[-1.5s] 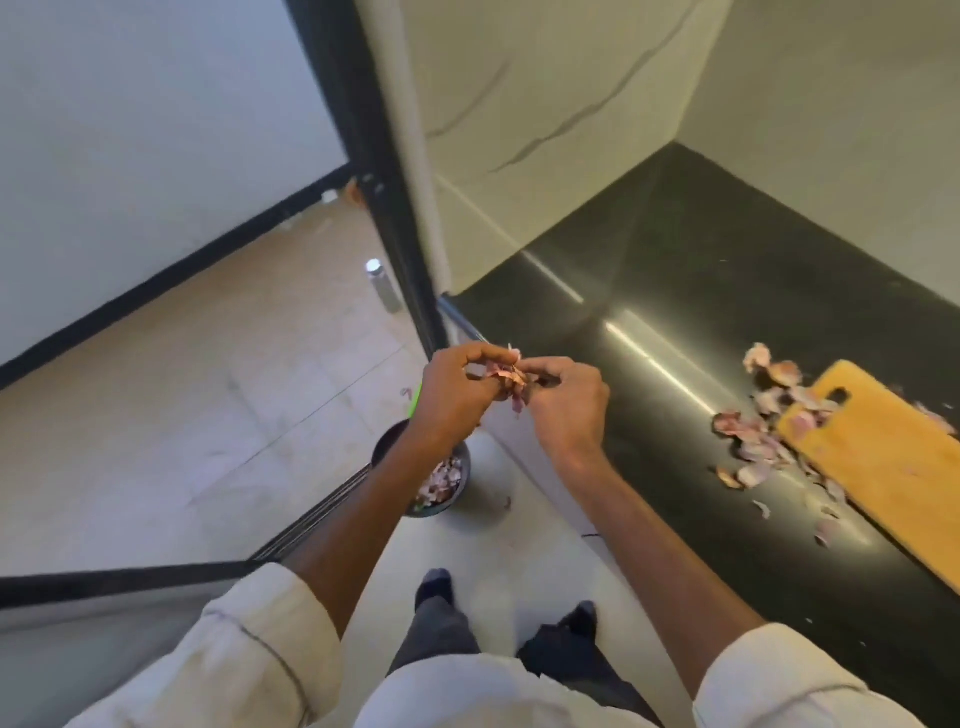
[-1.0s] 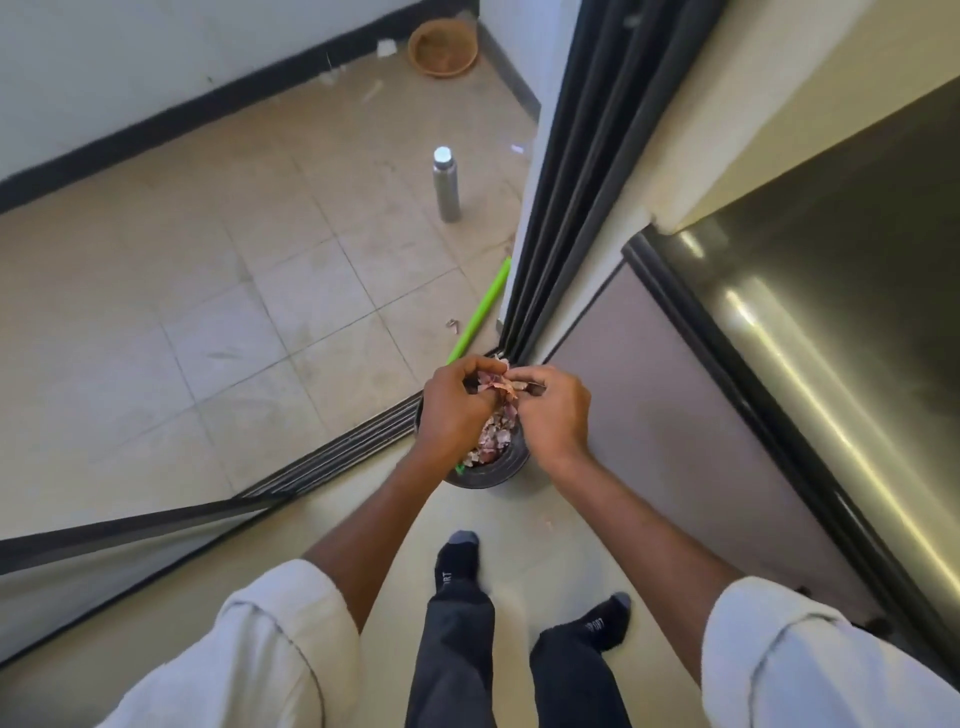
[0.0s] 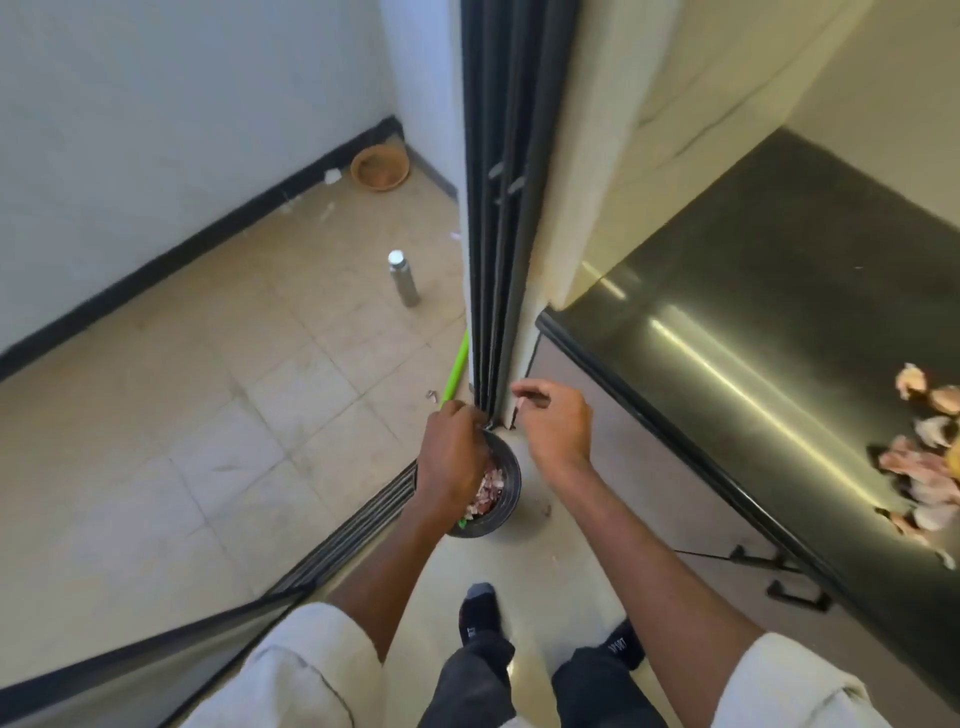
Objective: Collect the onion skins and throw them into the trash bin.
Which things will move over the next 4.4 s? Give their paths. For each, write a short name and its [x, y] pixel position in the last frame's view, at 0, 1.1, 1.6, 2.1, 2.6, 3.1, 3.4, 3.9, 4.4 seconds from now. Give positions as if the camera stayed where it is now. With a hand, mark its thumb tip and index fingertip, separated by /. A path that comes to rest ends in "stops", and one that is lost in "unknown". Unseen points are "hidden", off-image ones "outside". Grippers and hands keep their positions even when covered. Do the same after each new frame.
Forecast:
bunch of onion skins: [927, 458] [927, 458] [911, 465] [915, 470] [921, 486] [914, 470] [918, 470] [935, 483] [919, 482]
left hand: [472, 436]/[483, 431] outside [958, 451]/outside [943, 427]/outside outside outside outside/[958, 400] outside [926, 513]/[943, 437]
right hand: [528, 405]/[511, 387] outside outside outside outside outside outside outside outside

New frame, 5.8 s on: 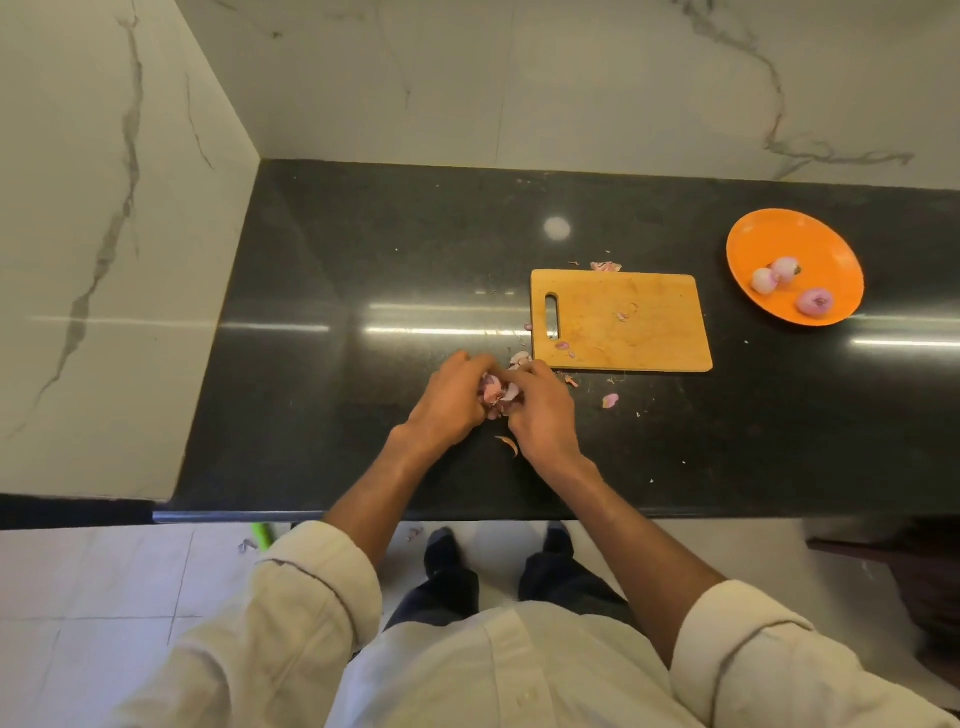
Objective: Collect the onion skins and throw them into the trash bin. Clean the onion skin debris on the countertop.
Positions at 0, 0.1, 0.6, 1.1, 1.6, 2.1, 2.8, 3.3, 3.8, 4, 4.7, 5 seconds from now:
bunch of onion skins: [498, 393] [498, 393] [490, 381] [340, 537] [245, 668] [260, 658] hidden hidden hidden hidden hidden hidden
left hand: [491, 409]/[498, 378] [492, 404]/[496, 381] [489, 399]/[483, 377] [339, 563]/[325, 549] [243, 689]/[231, 670] [243, 683]/[242, 655] [317, 543]/[328, 533] [515, 434]/[502, 398] [541, 361]/[538, 319] [526, 335]/[522, 299] [523, 290]/[523, 273] [519, 284]/[521, 273]
right hand: [508, 403]/[502, 376] [514, 403]/[504, 377] [505, 386]/[491, 362] [360, 547]/[327, 535] [265, 659]/[237, 658] [276, 629]/[259, 627] [362, 534]/[334, 534] [599, 403]/[624, 375] [617, 353]/[647, 322] [552, 372]/[562, 328] [558, 327]/[566, 288] [569, 315]/[595, 283]

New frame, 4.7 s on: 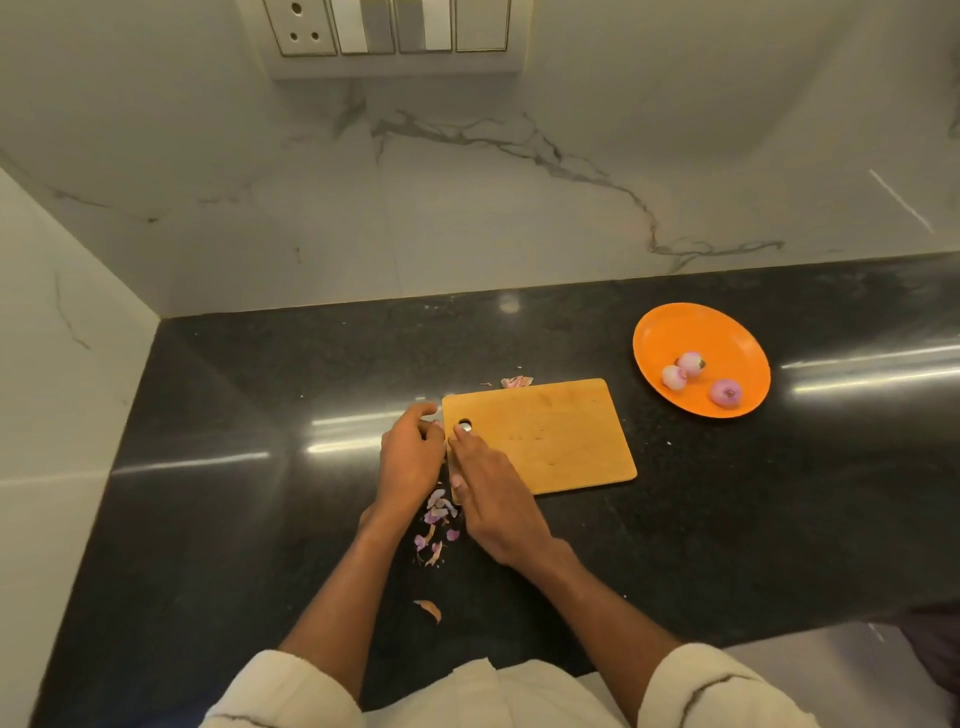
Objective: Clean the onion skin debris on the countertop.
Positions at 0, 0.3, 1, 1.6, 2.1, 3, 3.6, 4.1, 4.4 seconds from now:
yellow cutting board: [537, 437] [538, 438] [548, 442] [434, 382] [401, 352] [435, 364] [446, 368] [526, 401] [535, 401]
left hand: [432, 426]/[432, 406] [427, 420]/[430, 406] [471, 417]/[468, 437] [331, 389]/[354, 390] [307, 366]/[328, 366] [340, 374]/[358, 376] [360, 371]/[375, 377] [447, 382]/[459, 396] [461, 396]/[453, 400]
right hand: [468, 466]/[473, 421] [482, 448]/[505, 408] [567, 411]/[612, 397] [563, 404]/[572, 383] [441, 442]/[450, 403] [494, 471]/[513, 429] [521, 485]/[538, 445] [599, 520]/[614, 483] [639, 477]/[667, 439]

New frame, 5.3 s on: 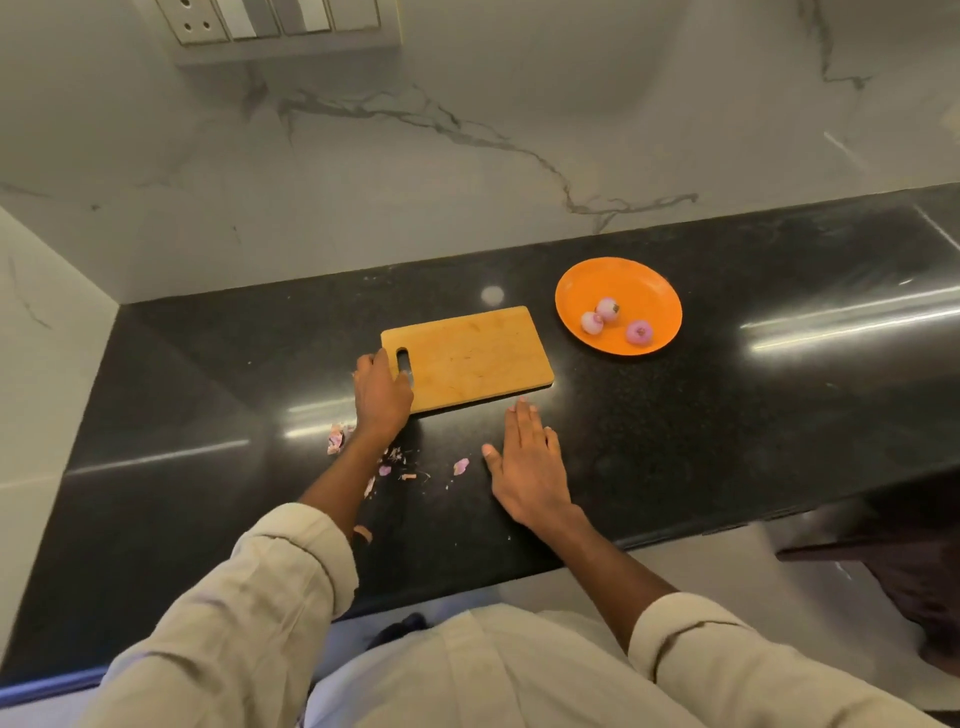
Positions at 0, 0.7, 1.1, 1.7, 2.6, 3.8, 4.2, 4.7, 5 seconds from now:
bunch of small onion skin scraps: [381, 464] [365, 460] [357, 457] [370, 459] [369, 485] [368, 492] [374, 489] [359, 487] [362, 489]
left hand: [400, 377]/[392, 363] [330, 517]/[303, 489] [311, 464]/[297, 436] [321, 397]/[326, 357] [342, 517]/[349, 463] [358, 521]/[330, 455] [339, 529]/[320, 480] [313, 525]/[322, 483] [334, 526]/[319, 464]
right hand: [491, 444]/[519, 405] [390, 500]/[401, 454] [374, 485]/[389, 442] [340, 398]/[338, 363] [395, 499]/[356, 459] [396, 472]/[375, 450] [397, 513]/[408, 471] [372, 518]/[369, 464] [362, 519]/[363, 462]

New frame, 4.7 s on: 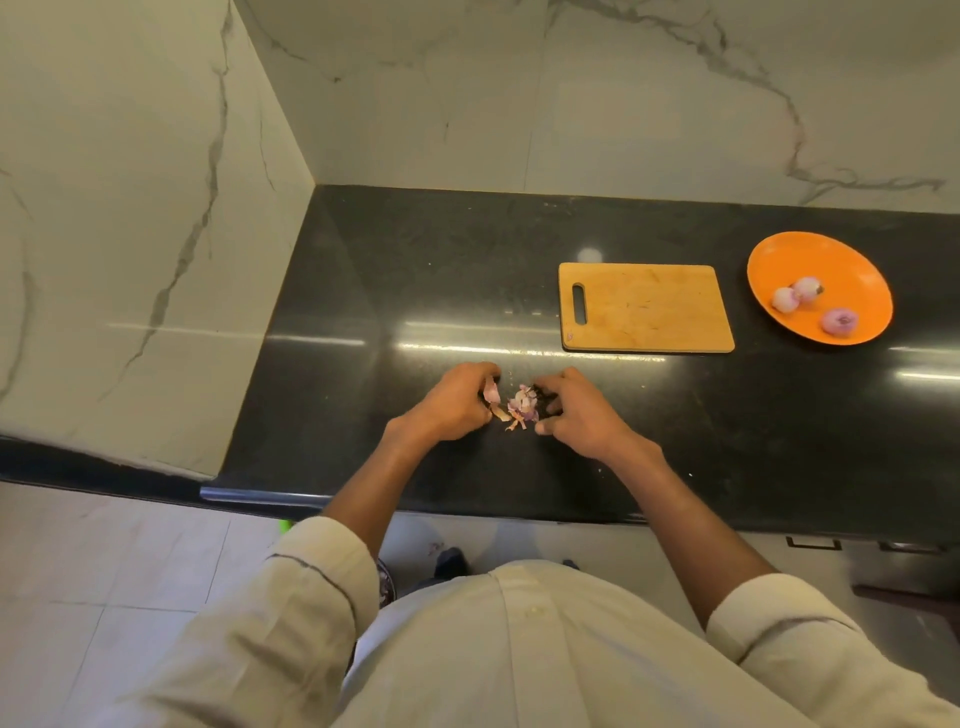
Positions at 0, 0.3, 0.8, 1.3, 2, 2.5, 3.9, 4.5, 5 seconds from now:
bunch of small onion skin scraps: [514, 404] [517, 406] [512, 410] [510, 432] [313, 565] [278, 631] hidden hidden hidden
left hand: [482, 424]/[492, 389] [503, 430]/[495, 371] [499, 406]/[505, 400] [492, 430]/[502, 426] [281, 609]/[288, 591] [248, 662]/[248, 634] [565, 462]/[536, 409] [527, 449]/[521, 410] [513, 419]/[499, 379]
right hand: [537, 433]/[538, 384] [525, 431]/[532, 380] [525, 418]/[512, 404] [516, 432]/[509, 425] [307, 595]/[285, 590] [270, 634]/[260, 626] [681, 448]/[721, 433] [596, 453]/[626, 420] [601, 421]/[637, 394]

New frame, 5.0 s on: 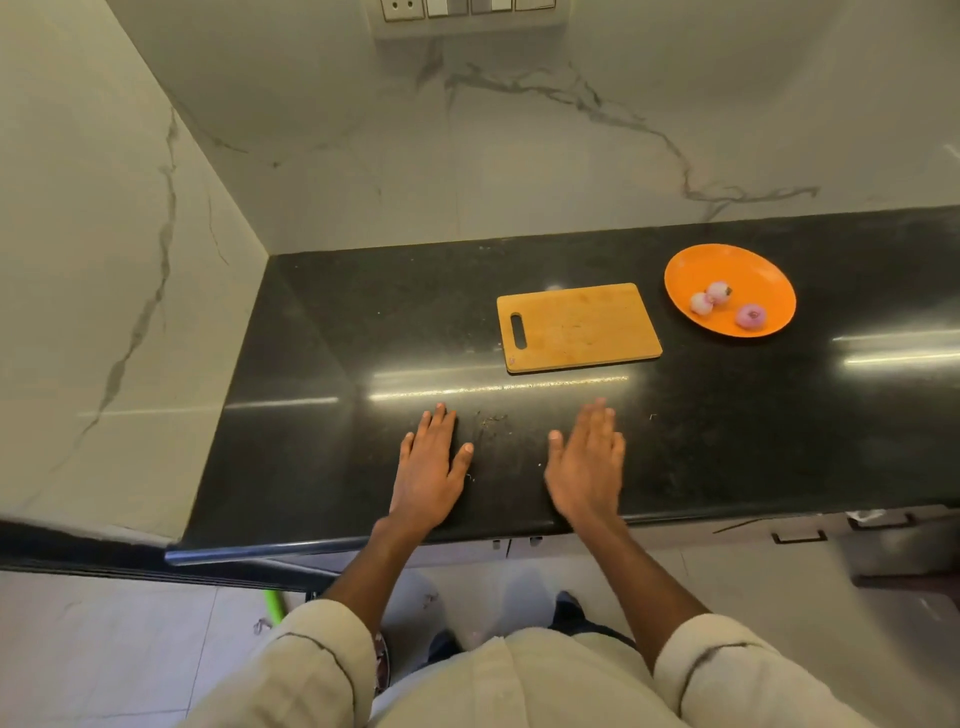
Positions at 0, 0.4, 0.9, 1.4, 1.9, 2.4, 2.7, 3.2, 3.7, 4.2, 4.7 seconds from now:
yellow cutting board: [578, 327] [578, 327] [578, 327] [578, 327] [578, 327] [578, 327] [578, 327] [578, 327] [585, 327] [578, 299] [573, 291]
left hand: [465, 442]/[449, 407] [477, 437]/[457, 398] [483, 402]/[473, 370] [509, 367]/[501, 336] [496, 372]/[490, 334] [503, 370]/[498, 333] [494, 347]/[481, 339] [501, 331]/[498, 329] [489, 327]/[494, 328] [514, 294]/[514, 302] [504, 280]/[502, 287]
right hand: [547, 433]/[578, 404] [615, 418]/[654, 400] [579, 353]/[604, 328] [579, 327]/[591, 301] [531, 355]/[531, 326] [527, 369]/[524, 336] [522, 388]/[502, 363] [536, 376]/[542, 341] [529, 375]/[528, 346] [557, 340]/[553, 329] [505, 361]/[510, 330]

